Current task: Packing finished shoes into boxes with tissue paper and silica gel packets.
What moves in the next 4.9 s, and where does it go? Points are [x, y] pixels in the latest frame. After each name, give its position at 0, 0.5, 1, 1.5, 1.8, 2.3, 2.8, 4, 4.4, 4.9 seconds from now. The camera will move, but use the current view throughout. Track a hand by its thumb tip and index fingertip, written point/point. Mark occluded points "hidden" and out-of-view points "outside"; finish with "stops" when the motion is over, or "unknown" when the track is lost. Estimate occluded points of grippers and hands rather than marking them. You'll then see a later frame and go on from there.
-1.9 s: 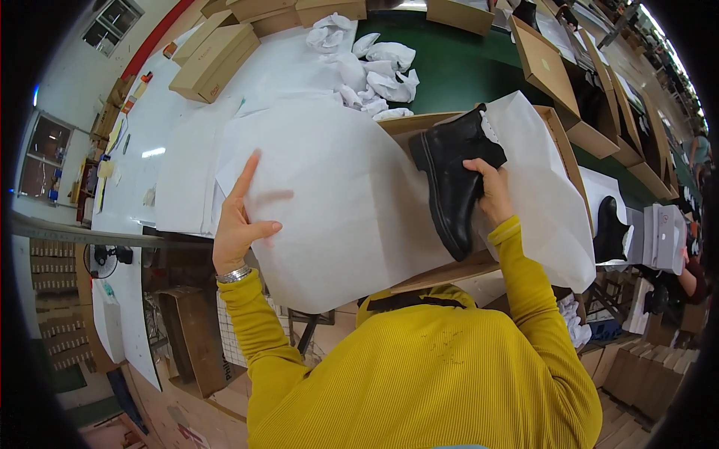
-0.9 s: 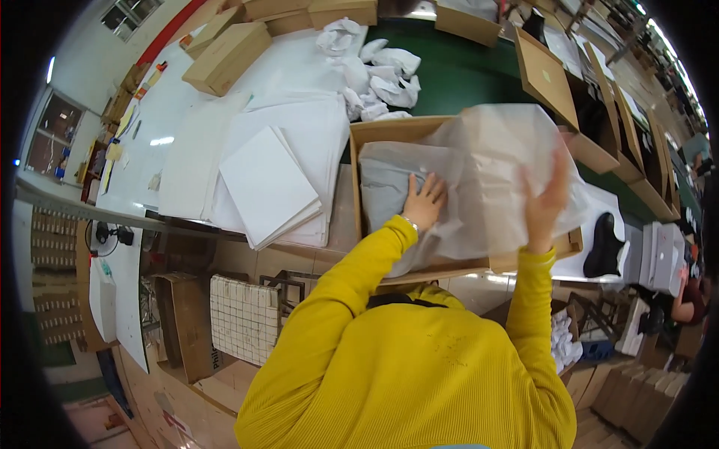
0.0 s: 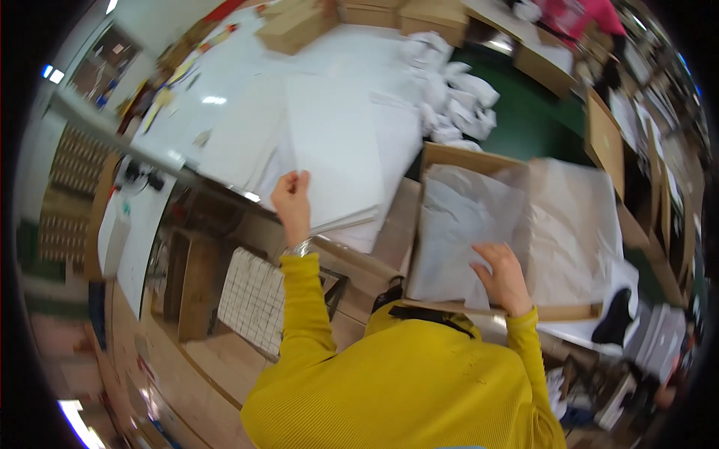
black ankle boot: [615, 320] [615, 320] [615, 320] [615, 320] [615, 320] [615, 320] [615, 320] [489, 251] [490, 248] [483, 267]
white tissue paper sheet: [519, 230] [519, 230] [519, 230] [525, 228] [548, 241] stops
white cardboard divider sheet: [331, 152] [493, 162] [467, 175] [509, 211] [478, 229] [471, 238] [466, 225] stops
crumpled white paper wad: hidden hidden hidden hidden hidden hidden hidden [445, 128] [440, 128] [488, 173]
left hand: [305, 177]/[299, 179] [463, 224]/[458, 217] [451, 212]/[451, 204] [462, 242]/[474, 219] [444, 249]/[457, 225] [445, 242]/[448, 211] [432, 244]/[428, 199] [433, 149]/[436, 139] [446, 147]/[451, 139] [471, 162]/[496, 141]
right hand: [472, 268]/[475, 249] [452, 244]/[454, 219] [488, 227]/[486, 220] [500, 279]/[501, 269] [444, 272]/[448, 268] [493, 284]/[495, 278] [593, 335]/[607, 350] [475, 302]/[478, 275] [461, 299]/[475, 273] [517, 198]/[532, 168]

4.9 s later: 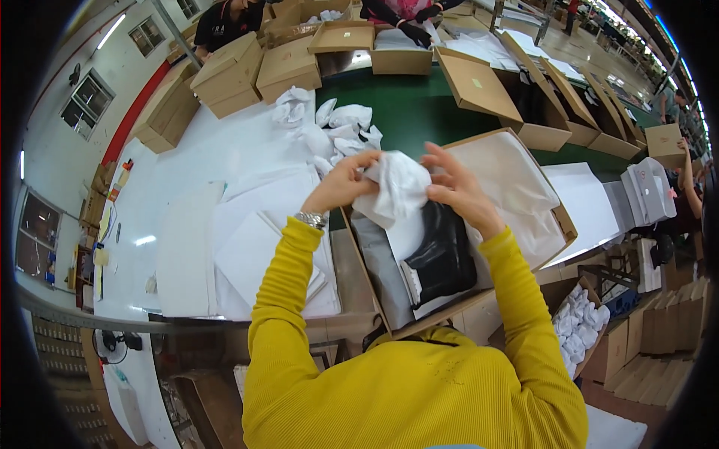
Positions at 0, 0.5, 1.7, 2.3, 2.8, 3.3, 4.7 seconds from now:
crumpled white paper wad: [393, 187] [406, 177] hidden hidden [423, 181] stops
crumpled white paper wad: hidden hidden [358, 172] [377, 228] [397, 252] [408, 320] [401, 312]
left hand: [375, 187]/[386, 155] [406, 184]/[396, 162] [344, 294]/[338, 283] [351, 212]/[362, 211] [381, 245]/[378, 215] [402, 299]/[419, 265] [446, 227]/[439, 185]
right hand: [427, 193]/[427, 159] [417, 202]/[409, 155] [359, 175]/[355, 171] [407, 238]/[389, 227] [408, 269]/[396, 217] [420, 322]/[405, 316] [533, 288]/[524, 294]

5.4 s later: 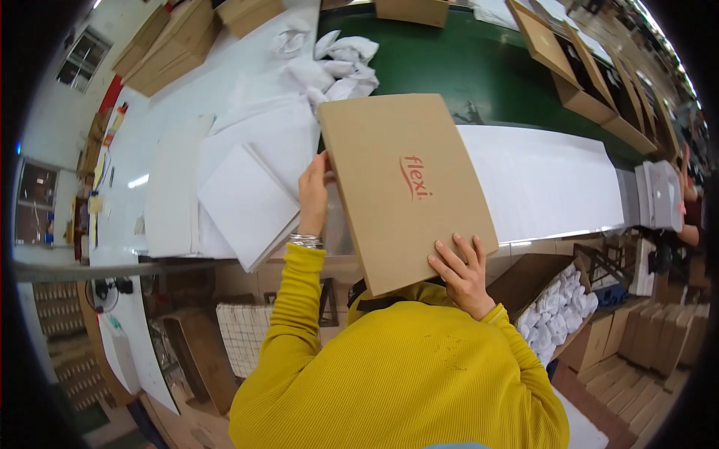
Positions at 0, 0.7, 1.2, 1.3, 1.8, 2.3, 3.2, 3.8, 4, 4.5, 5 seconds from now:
brown cardboard shoe box: [407, 191] [418, 182] [353, 71] [333, 60] [217, 42] [216, 28] outside outside outside hidden hidden
brown cardboard shoe box: [567, 73] [567, 73] [567, 73] [567, 73] [567, 73] [567, 73] [555, 65] [420, 59] [428, 50] [503, 132] [520, 184]
pair of black ankle boots: hidden hidden hidden hidden hidden hidden [573, 67] [448, 71] [454, 64] [484, 157] [501, 202]
left hand: [324, 159]/[328, 151] [366, 215]/[371, 203] [297, 150]/[326, 132] [284, 136]/[313, 118] [241, 31]/[238, 51] [242, 55]/[237, 50] [307, 122]/[303, 116] [468, 96]/[449, 99] [449, 93]/[448, 92] [427, 117]/[442, 94] [382, 208]/[377, 209]
right hand: [447, 272]/[433, 257] [501, 216]/[481, 208] [554, 114]/[537, 83] [548, 114]/[536, 88] [546, 175]/[560, 171] [497, 153]/[510, 140] [519, 54]/[517, 55] [499, 29]/[499, 16] [558, 76]/[561, 70] [571, 161]/[567, 155] [571, 219]/[571, 215]

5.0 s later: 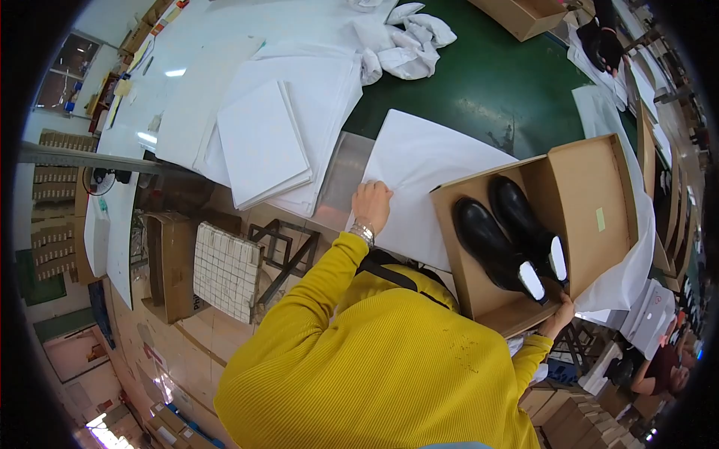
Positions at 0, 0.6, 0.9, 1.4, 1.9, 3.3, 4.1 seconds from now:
white tissue paper sheet: [418, 180] [418, 180] [418, 180] [418, 180] [418, 180] [418, 180] [387, 173]
left hand: [390, 194]/[384, 193] [390, 219]/[387, 218] [384, 224]/[383, 217] [375, 211]/[371, 197] [380, 208]/[373, 188] [378, 212]/[368, 194] [384, 215]/[380, 212]
right hand: [562, 292]/[564, 288] [488, 248]/[497, 241] [401, 198]/[407, 192] [404, 198]/[410, 196] [413, 202]/[414, 198] [405, 187]/[408, 187] [408, 197]/[421, 185]

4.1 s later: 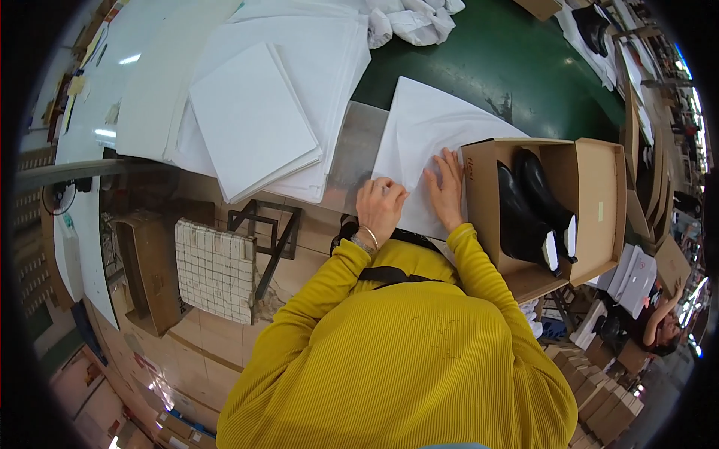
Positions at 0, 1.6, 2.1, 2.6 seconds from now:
brown cardboard shoe box: [543, 213] [567, 189] [588, 206] [588, 206]
pair of black ankle boots: [535, 211] [519, 167] [510, 161] [519, 146]
white tissue paper sheet: [425, 152] outside [338, 99] [354, 87]
left hand: [403, 193]/[398, 190] [130, 93]/[78, 111] [437, 174]/[436, 155] [415, 157]/[425, 118]
right hand: [425, 171]/[437, 157] [522, 254]/[542, 255] [488, 216]/[515, 193] [551, 156]/[554, 158]

